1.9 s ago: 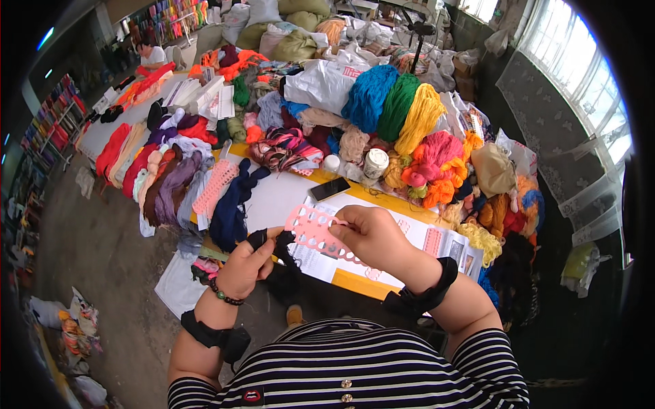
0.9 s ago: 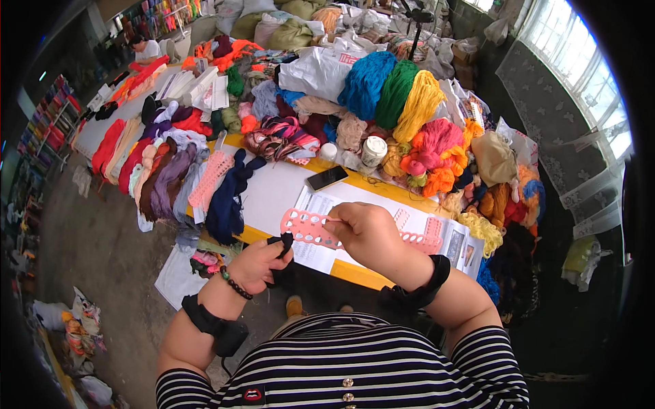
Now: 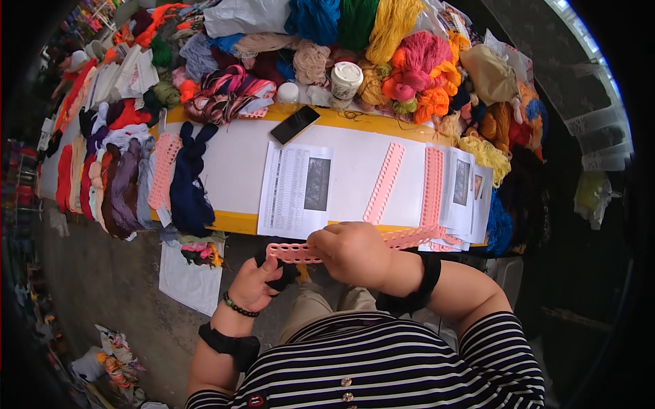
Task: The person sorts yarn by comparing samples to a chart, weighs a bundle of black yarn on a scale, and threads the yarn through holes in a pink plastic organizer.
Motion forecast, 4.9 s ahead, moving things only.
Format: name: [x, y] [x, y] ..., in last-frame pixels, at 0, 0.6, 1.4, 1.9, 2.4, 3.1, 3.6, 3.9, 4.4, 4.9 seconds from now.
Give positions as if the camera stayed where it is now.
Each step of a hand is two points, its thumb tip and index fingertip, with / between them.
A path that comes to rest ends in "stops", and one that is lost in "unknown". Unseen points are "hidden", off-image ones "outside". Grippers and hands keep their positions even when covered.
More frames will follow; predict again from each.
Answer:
pink plastic organizer with black yarn tassel: [325, 252] [313, 260] [339, 210] [339, 210] [339, 210] [339, 210] [335, 211] [336, 213] [345, 224] [362, 203]
black yarn strand: [262, 260] [249, 258] [248, 268] [245, 270] [261, 256] [264, 262] [236, 233] [251, 222] [248, 230] [250, 231]
left hand: [271, 254]/[279, 257] [265, 262]/[273, 248] [253, 272]/[262, 286] [240, 264]/[241, 269] [241, 251]/[263, 260] [251, 252]/[266, 256] [243, 231]/[246, 228] [262, 221]/[261, 220] [259, 228]/[260, 229] [261, 227]/[261, 230]
right hand: [316, 254]/[316, 244] [296, 246]/[297, 252] [270, 279]/[241, 252] [243, 277]/[246, 291] [263, 272]/[236, 247] [273, 274]/[272, 265] [331, 225]/[330, 203] [331, 224]/[330, 203] [343, 235]/[344, 213] [368, 218]/[377, 197]

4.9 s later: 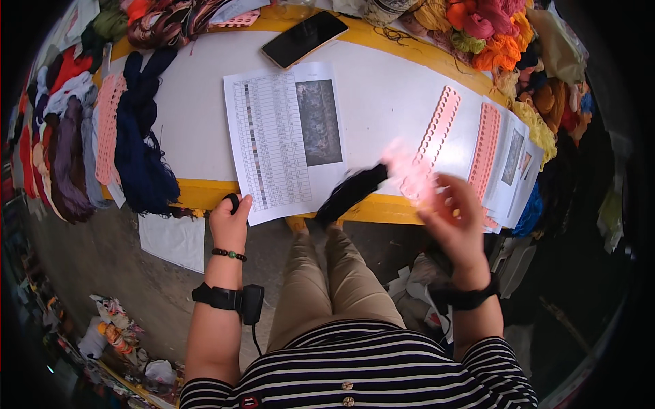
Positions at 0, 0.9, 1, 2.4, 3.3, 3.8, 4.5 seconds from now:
pink plastic organizer with black yarn tassel: [418, 182] [396, 179] [394, 179] stops
black yarn strand: [232, 202] [234, 201] [234, 201] [233, 201] [117, 239] [246, 185] [209, 205]
printed paper color chart: [286, 141] [288, 142] [287, 143] [287, 141] [148, 161] [229, 157] [250, 169]
left hand: [248, 197]/[248, 199] [248, 197]/[248, 198] [247, 198]/[247, 198] [247, 195]/[248, 197] [131, 229]/[129, 221] [293, 185]/[288, 180] [226, 203]/[211, 183]
right hand: [426, 211]/[443, 178] [385, 164]/[410, 157] [383, 165]/[409, 158] [383, 170]/[412, 149] stops

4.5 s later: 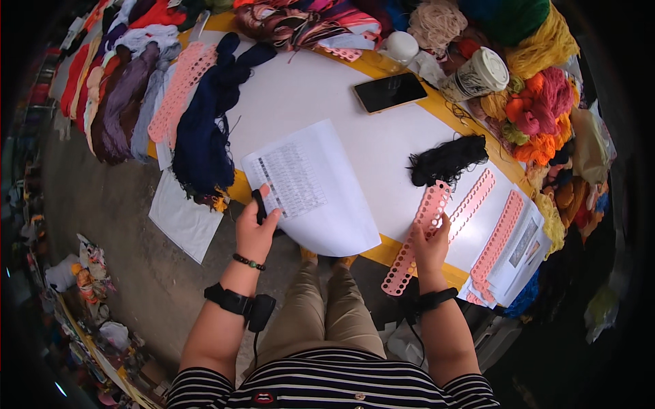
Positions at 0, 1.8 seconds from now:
black yarn strand: [259, 206] [232, 186]
printed paper color chart: [310, 188] [330, 180]
left hand: [276, 209]/[267, 186] [240, 181]/[250, 186]

